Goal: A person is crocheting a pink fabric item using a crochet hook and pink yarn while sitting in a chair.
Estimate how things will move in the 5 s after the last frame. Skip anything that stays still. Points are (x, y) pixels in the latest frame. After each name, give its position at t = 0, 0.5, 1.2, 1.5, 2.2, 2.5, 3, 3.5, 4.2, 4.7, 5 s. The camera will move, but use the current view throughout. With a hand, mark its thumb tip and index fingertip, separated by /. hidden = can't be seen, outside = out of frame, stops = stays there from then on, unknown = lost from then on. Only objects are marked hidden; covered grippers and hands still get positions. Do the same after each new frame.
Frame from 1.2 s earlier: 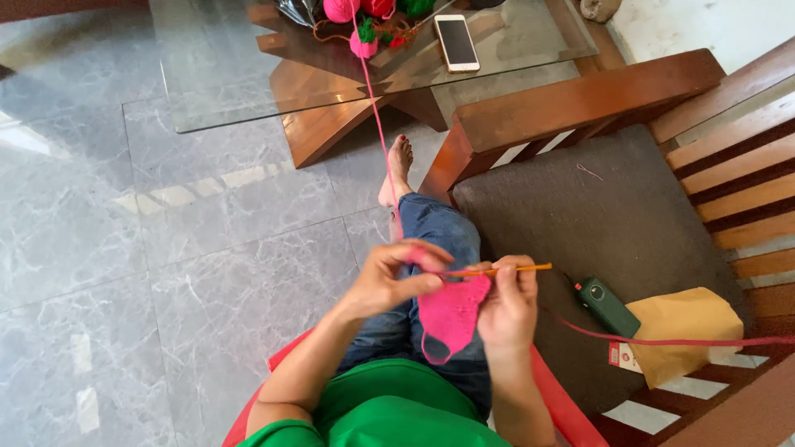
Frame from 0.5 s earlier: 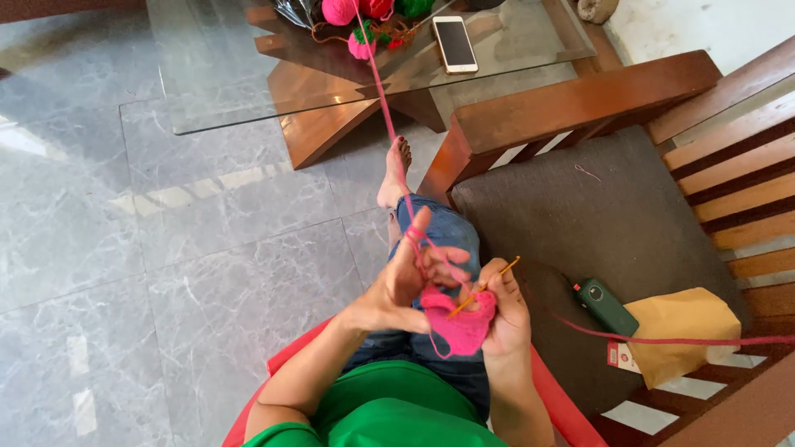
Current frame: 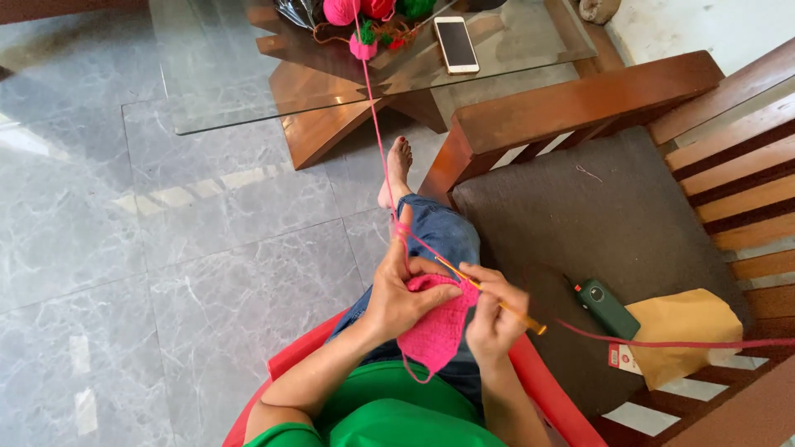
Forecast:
pink crocheted fabric piece: (435, 323) (432, 327) (431, 296) (422, 319) (413, 320) (413, 321) (426, 317) (418, 325) (412, 332) (423, 329) (430, 323)
orange crochet hook: (491, 296) (479, 311) (489, 272) (493, 271) (508, 271) (511, 278) (480, 323) (476, 310) (511, 331) (526, 308) (502, 344)
left hand: (459, 293)/(404, 210) (458, 297)/(421, 214) (444, 276)/(411, 204) (455, 299)/(412, 202) (442, 291)/(415, 204) (443, 293)/(418, 209) (445, 277)/(412, 218) (443, 285)/(423, 218) (444, 290)/(442, 228) (454, 299)/(445, 226) (452, 281)/(441, 238)
right hand: (488, 288)/(484, 289) (468, 312)/(473, 306) (501, 270)/(492, 268) (505, 268)/(493, 267) (518, 266)/(508, 269) (520, 275)/(508, 277) (465, 311)/(469, 304) (466, 313)/(471, 304) (507, 320)/(501, 318) (526, 300)/(521, 302) (495, 342)/(490, 328)

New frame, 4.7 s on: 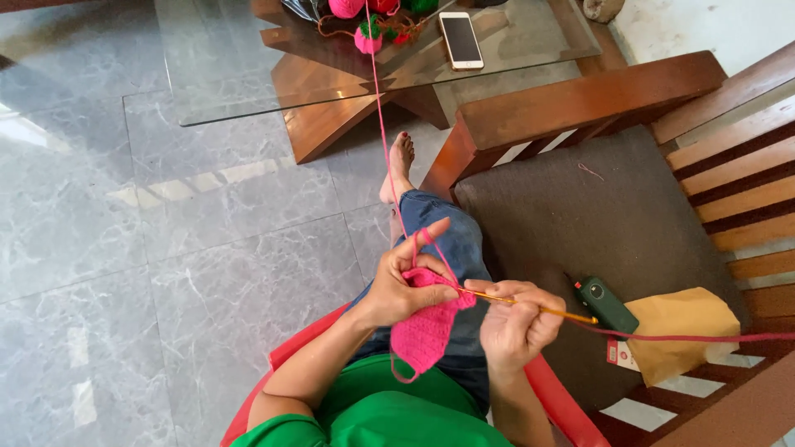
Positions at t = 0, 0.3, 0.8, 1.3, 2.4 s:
pink crocheted fabric piece: (424, 324) (431, 318) (429, 328) (445, 306) (435, 320)
orange crochet hook: (527, 304) (502, 340) (510, 332) (491, 298) (497, 295)
left hand: (455, 295)/(447, 222) (453, 277)/(443, 234) (447, 284)/(446, 249) (462, 290)/(451, 233) (461, 282)/(446, 225)
right hand: (527, 296)/(522, 299) (496, 338)/(491, 324) (511, 319)/(509, 321) (494, 299)/(494, 297) (493, 286)/(494, 288)

